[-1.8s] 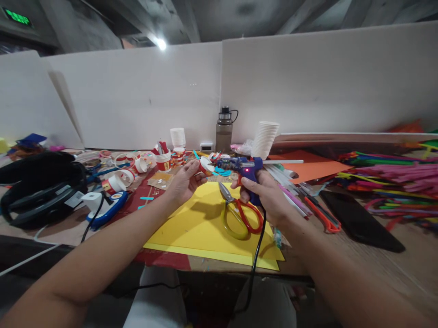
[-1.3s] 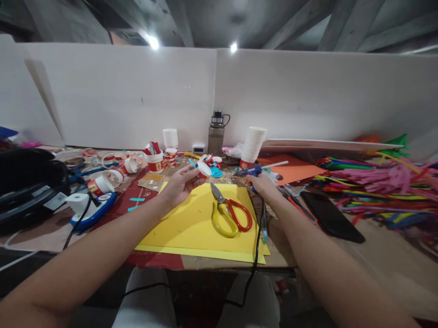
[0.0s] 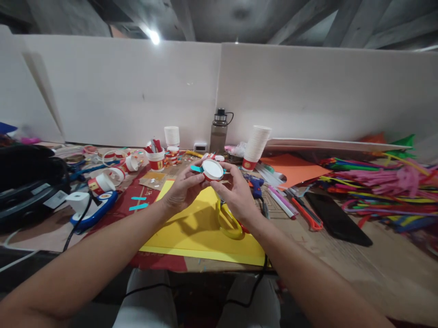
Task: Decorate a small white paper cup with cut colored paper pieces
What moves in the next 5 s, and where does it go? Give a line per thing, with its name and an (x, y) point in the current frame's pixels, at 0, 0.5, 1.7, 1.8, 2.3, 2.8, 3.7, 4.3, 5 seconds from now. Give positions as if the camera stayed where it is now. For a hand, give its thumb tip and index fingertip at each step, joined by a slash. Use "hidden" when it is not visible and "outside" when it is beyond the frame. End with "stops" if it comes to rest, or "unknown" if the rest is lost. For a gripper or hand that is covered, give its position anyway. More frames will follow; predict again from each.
left hand: (205, 175)/(208, 157) (208, 178)/(209, 162) (210, 181)/(211, 164) (210, 181)/(211, 164) (209, 181)/(210, 166) (211, 182)/(212, 166) stops
right hand: (212, 182)/(216, 166) (213, 184)/(216, 168) (214, 185)/(216, 171) (214, 185)/(216, 171) (213, 184)/(216, 171) (214, 186)/(218, 171) stops

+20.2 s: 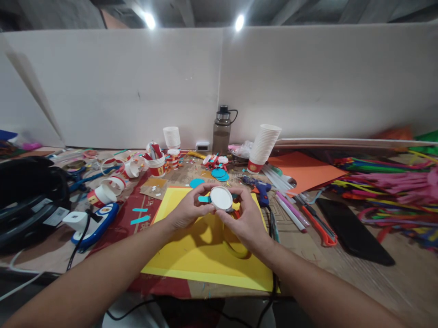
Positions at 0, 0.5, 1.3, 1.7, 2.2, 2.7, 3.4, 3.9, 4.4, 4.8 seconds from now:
small white paper cup with blue paper strips: (221, 198) (221, 198) (220, 194) (220, 195) (219, 193) (219, 193) (207, 197) stops
left hand: (217, 207)/(219, 187) (215, 207)/(219, 186) (211, 199)/(210, 200) (214, 205)/(220, 185) (215, 201)/(218, 189) (212, 192)/(219, 189) (203, 185)/(211, 189) (201, 180)/(210, 183) (203, 181)/(213, 182) (211, 196)/(213, 187)
right hand: (218, 208)/(226, 194) (218, 208)/(226, 193) (218, 205)/(227, 191) (217, 207)/(230, 190) (220, 207)/(230, 188) (226, 197)/(226, 187) (219, 201)/(215, 200) (218, 202)/(214, 192) (218, 208)/(211, 193) (220, 205)/(215, 197)

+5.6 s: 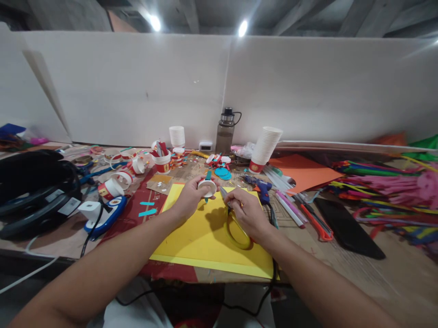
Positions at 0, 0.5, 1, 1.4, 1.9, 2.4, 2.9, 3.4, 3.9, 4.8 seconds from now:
left hand: (213, 188)/(214, 180) (209, 184)/(209, 178) (210, 186)/(209, 182) (211, 186)/(210, 182) (212, 187)/(211, 183) (213, 188)/(212, 182) (211, 184)/(210, 181) (208, 180)/(208, 179) (211, 184)/(211, 183) (211, 185)/(209, 184)
right hand: (234, 200)/(226, 203) (229, 199)/(223, 201) (226, 202)/(221, 204) (226, 204)/(221, 207) (225, 206)/(223, 211) (224, 208)/(221, 211) (223, 208)/(220, 211) (226, 202)/(223, 205) (293, 187)/(290, 190) (281, 224)/(267, 224)

